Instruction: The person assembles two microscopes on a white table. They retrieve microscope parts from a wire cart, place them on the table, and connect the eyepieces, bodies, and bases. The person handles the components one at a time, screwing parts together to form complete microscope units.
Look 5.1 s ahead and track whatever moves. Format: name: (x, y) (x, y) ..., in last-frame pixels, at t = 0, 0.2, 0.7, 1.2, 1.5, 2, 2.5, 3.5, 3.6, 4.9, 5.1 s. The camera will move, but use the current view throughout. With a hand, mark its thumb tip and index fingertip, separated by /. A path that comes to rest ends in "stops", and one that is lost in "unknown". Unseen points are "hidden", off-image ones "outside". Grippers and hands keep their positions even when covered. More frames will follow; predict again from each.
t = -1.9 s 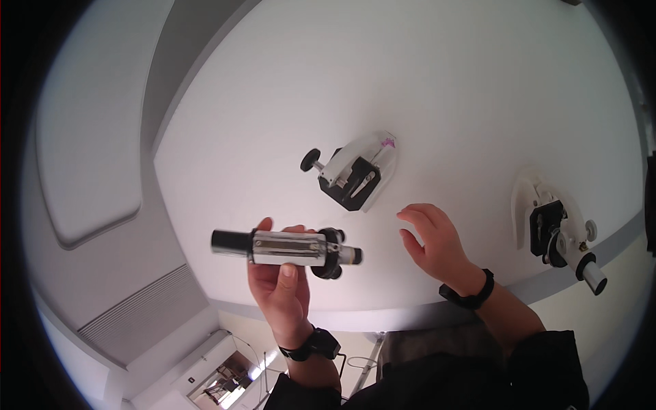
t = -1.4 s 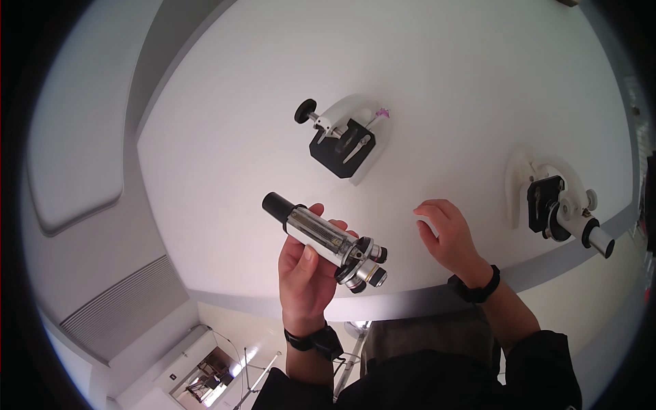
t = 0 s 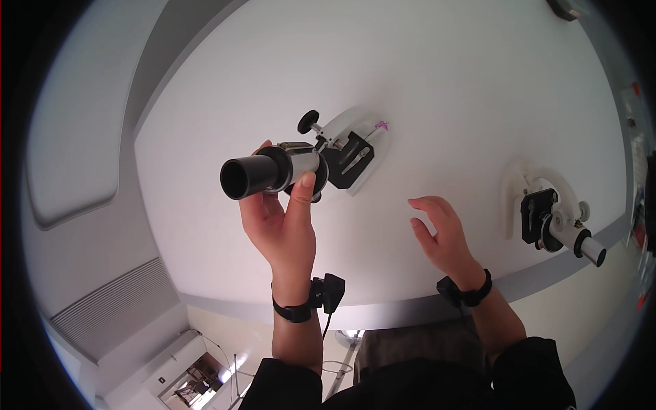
microscope tube with black eyepiece and objectives: (283, 169) (293, 158) (299, 158) (291, 144) (296, 144) (296, 148) (306, 131) (297, 145) (297, 147) (296, 157) (296, 157)
left hand: (307, 177)/(266, 153) (315, 170)/(274, 147) (318, 176)/(276, 149) (307, 175)/(266, 150) (316, 175)/(270, 153) (314, 176)/(273, 154) (313, 171)/(274, 153) (310, 172)/(278, 157) (309, 172)/(277, 157) (307, 159)/(284, 149) (310, 160)/(286, 150)
right hand: (418, 220)/(415, 203) (422, 215)/(420, 200) (412, 198)/(409, 182) (363, 136)/(357, 114) (353, 138)/(339, 122) (352, 139)/(339, 122) (347, 141)/(342, 123) (369, 165)/(367, 145) (370, 175)/(369, 156) (337, 171)/(317, 164) (333, 161)/(310, 158)

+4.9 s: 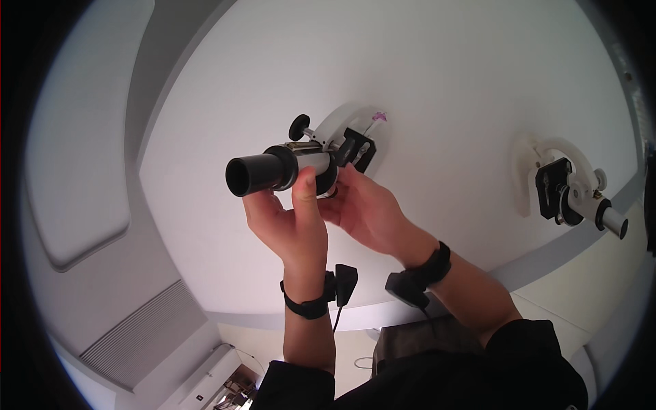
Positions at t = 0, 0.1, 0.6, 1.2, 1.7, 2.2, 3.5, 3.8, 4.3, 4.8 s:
microscope tube with black eyepiece and objectives: (288, 167) (290, 166) (290, 167) (290, 167) (293, 162) (322, 179) stops
left hand: (303, 166)/(278, 159) (307, 166)/(282, 160) (312, 164)/(283, 158) (294, 164)/(272, 153) (277, 173)/(251, 152) (544, 228)/(539, 188) (562, 203)/(565, 179) (566, 205)/(554, 189) (566, 207)/(568, 179) (561, 207)/(566, 173)
right hand: (339, 172)/(318, 168) (333, 163)/(309, 164) (319, 185)/(316, 165) (333, 208)/(336, 169) (416, 251)/(409, 233) (588, 232)/(613, 207) (596, 186)/(591, 154) (596, 177)/(583, 175) (584, 196)/(586, 163) (588, 200)/(594, 164)

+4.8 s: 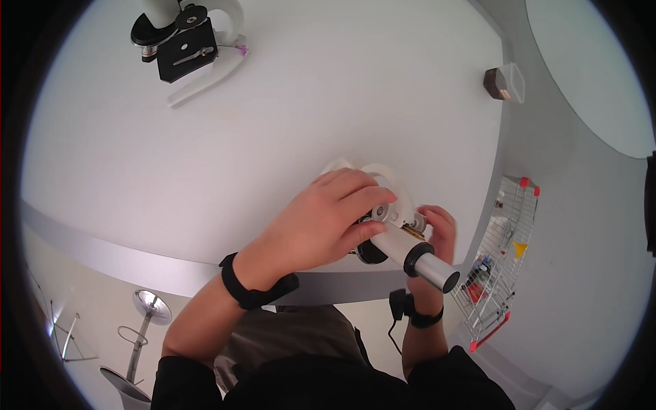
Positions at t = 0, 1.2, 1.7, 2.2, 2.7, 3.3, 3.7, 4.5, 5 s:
cream microscope with silver eyepiece and gray knobs: (391, 222) (393, 223) (390, 224) (387, 220) (393, 218) (392, 219) (392, 218) (394, 220) (408, 220)
left hand: (369, 228)/(391, 193) (368, 191)/(382, 182) (368, 194)/(382, 184) (365, 187)/(379, 179) (370, 187)/(384, 178) (371, 188)/(384, 181) (369, 187)/(383, 179) (375, 190)/(385, 181) (386, 193)/(393, 185)
right hand: (405, 240)/(426, 212) (405, 244)/(436, 230) (419, 259)/(438, 233) (415, 257)/(434, 229) (376, 254)/(419, 227) (351, 283)/(400, 257) (388, 259)/(431, 236) (374, 277)/(412, 246) (408, 257)/(430, 223)

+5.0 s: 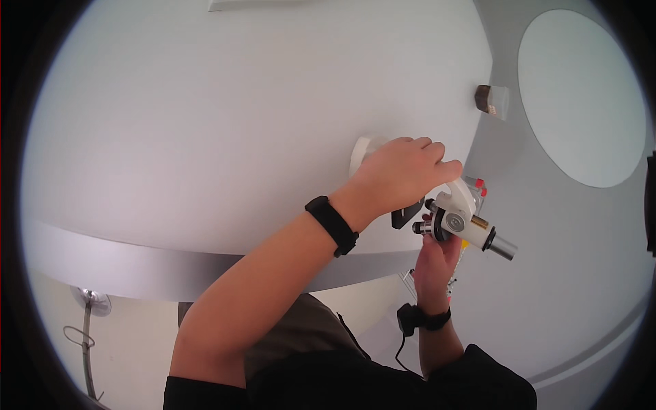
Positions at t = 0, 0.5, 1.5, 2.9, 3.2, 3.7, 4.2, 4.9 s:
white microscope stand with black knobs and purple mark: (246, 4) (246, 4) (246, 4) (246, 4) (224, 4) (213, 12) (212, 15) (217, 12)
cream microscope with silver eyepiece and gray knobs: (443, 205) (445, 205) (434, 202) (415, 207) stops
left hand: (430, 178)/(441, 172) (434, 176)/(443, 171) (411, 169)/(432, 160) unknown
right hand: (430, 239)/(448, 209) (424, 244)/(454, 212) (405, 231)/(431, 208) outside outside outside outside outside

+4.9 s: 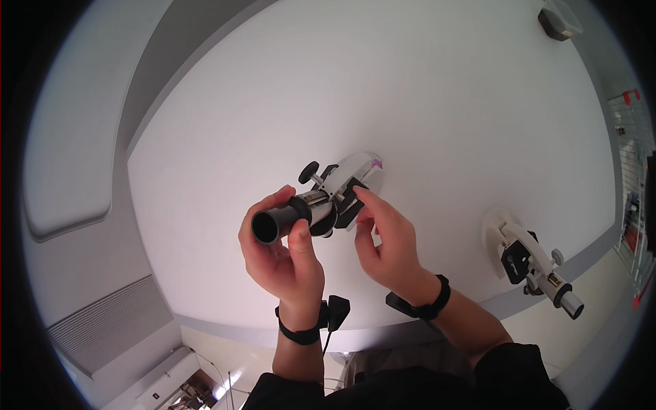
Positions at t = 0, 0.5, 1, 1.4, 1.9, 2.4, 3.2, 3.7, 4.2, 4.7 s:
microscope tube with black eyepiece and objectives: (297, 213) (294, 214) (298, 215) (296, 215) (298, 216) (303, 217) (301, 211) (293, 244) (269, 283) (252, 269)
white microscope stand with black knobs and purple mark: (346, 183) (346, 184) (347, 184) (345, 184) (347, 186) (344, 187) (337, 190) (342, 218) (332, 236) (338, 234)
left hand: (300, 218)/(266, 197) (299, 220)/(266, 199) (301, 220)/(266, 199) (301, 222)/(263, 200) (302, 223)/(265, 200) (309, 223)/(269, 200) (304, 219)/(267, 199) (287, 276)/(256, 215) (238, 338)/(203, 275) (199, 286)/(192, 246)
right hand: (366, 226)/(359, 191) (362, 240)/(335, 211) (363, 236)/(344, 207) (363, 238)/(357, 194) (367, 238)/(357, 196) (363, 226)/(361, 201) (371, 192)/(351, 160) (364, 231)/(361, 219) (355, 250)/(353, 241) (358, 249)/(357, 240)

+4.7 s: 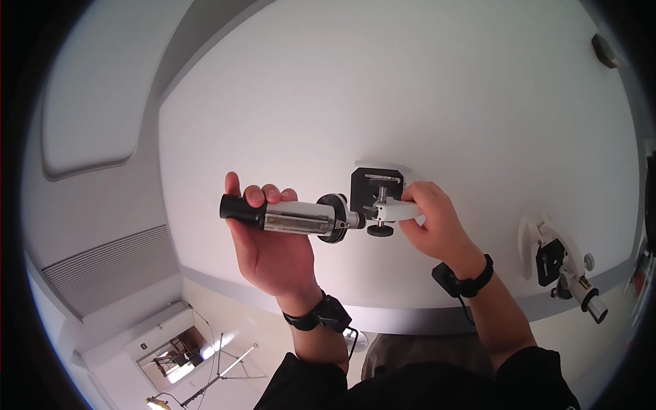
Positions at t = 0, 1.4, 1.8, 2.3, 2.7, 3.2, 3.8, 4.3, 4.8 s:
microscope tube with black eyepiece and objectives: (292, 216) (316, 234) (308, 232) (285, 234) (261, 239) (266, 227) (296, 229) (337, 246) (378, 249)
white microscope stand with black knobs and purple mark: (385, 199) (394, 198) (395, 198) (422, 193) (401, 195) (403, 194) (408, 193) (414, 187) (410, 191)
left hand: (230, 223)/(233, 175) (298, 235)/(285, 185) (256, 235)/(269, 188) (265, 268)/(292, 176) (236, 271)/(244, 209) (249, 247)/(263, 196) (267, 233)/(278, 197) (351, 244)/(339, 213) (400, 253)/(396, 195)
right hand: (406, 216)/(408, 206) (415, 212)/(423, 204) (415, 211)/(422, 205) (419, 208)/(424, 203) (420, 206)/(425, 203) (417, 209)/(429, 205) (425, 202)/(435, 200) (430, 196)/(432, 188) (421, 198)/(436, 193)

